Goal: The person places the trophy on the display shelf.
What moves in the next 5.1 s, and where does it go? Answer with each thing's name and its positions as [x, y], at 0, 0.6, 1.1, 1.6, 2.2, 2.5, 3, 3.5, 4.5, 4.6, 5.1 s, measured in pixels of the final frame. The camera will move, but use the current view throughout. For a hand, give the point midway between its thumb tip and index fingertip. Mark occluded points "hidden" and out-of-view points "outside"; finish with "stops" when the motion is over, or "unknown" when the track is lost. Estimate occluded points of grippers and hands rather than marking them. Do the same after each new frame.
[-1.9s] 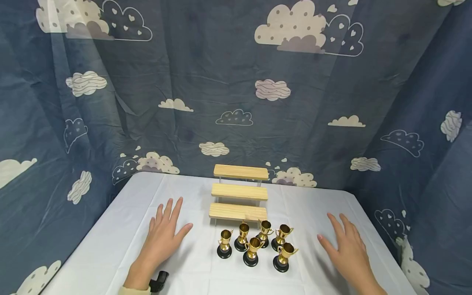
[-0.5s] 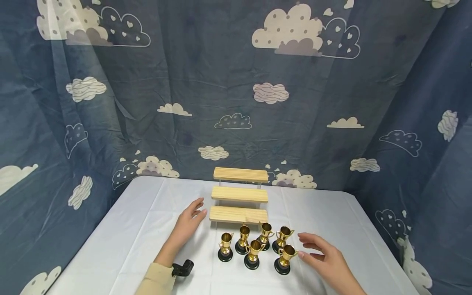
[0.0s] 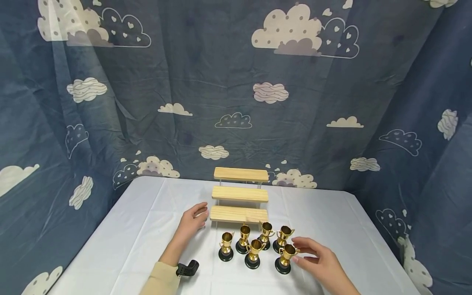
small gold trophy with black base: [286, 259] [286, 259] [286, 259] [285, 258] [288, 256] [289, 253] [288, 248] [285, 240] [276, 223] [275, 221] [268, 209]
right hand: [297, 246] [293, 250] [292, 248] [291, 248] [294, 244] [295, 240] [294, 235] [292, 228] [283, 211] [283, 209] [277, 198]

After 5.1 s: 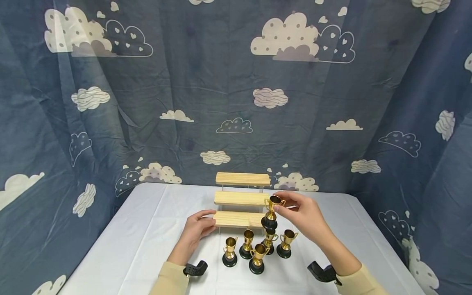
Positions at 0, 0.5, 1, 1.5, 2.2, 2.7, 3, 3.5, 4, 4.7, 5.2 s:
small gold trophy with black base: [271, 212] [263, 199] [257, 187] [252, 178] [244, 170] stops
right hand: [279, 201] [271, 187] [264, 175] [257, 166] [250, 160] [249, 157] [249, 158] [248, 159] [248, 159] [250, 159] [254, 158]

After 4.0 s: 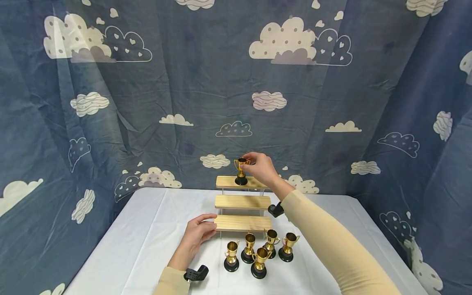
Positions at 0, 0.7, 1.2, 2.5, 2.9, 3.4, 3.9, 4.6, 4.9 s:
right hand: [248, 162] [250, 162] [254, 161] [263, 173] [267, 181] [272, 195] [279, 208] [286, 222] [288, 226]

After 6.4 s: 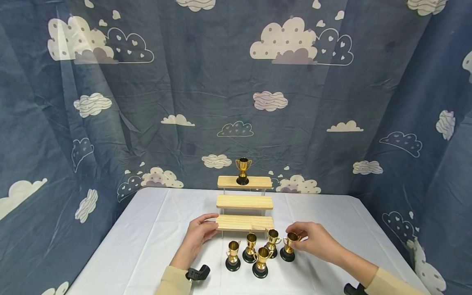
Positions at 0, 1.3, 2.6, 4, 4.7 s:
small gold trophy with black base: [290, 247] [289, 246] [290, 240] [290, 230] [285, 225]
right hand: [293, 237] [294, 239] [296, 230] [296, 220] [293, 215]

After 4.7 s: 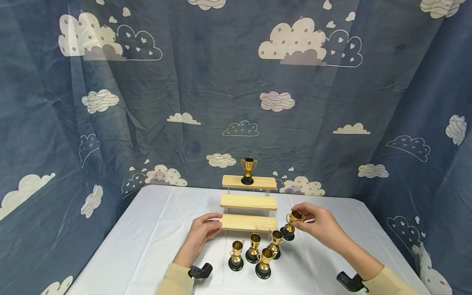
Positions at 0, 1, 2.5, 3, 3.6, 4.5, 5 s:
small gold trophy with black base: [291, 226] [280, 212] [257, 200] [249, 197] [244, 192] [237, 193] [236, 193]
right hand: [298, 216] [288, 203] [264, 191] [256, 187] [250, 184] [241, 184] [240, 183]

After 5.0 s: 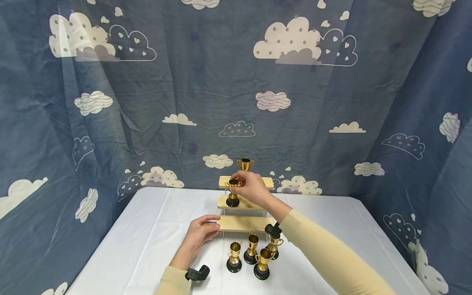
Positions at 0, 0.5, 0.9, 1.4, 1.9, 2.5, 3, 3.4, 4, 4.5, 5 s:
right hand: [237, 184] [237, 183] [237, 183] [237, 183] [237, 183] [241, 183] [248, 184] [255, 186] [262, 191] [267, 199] [272, 208]

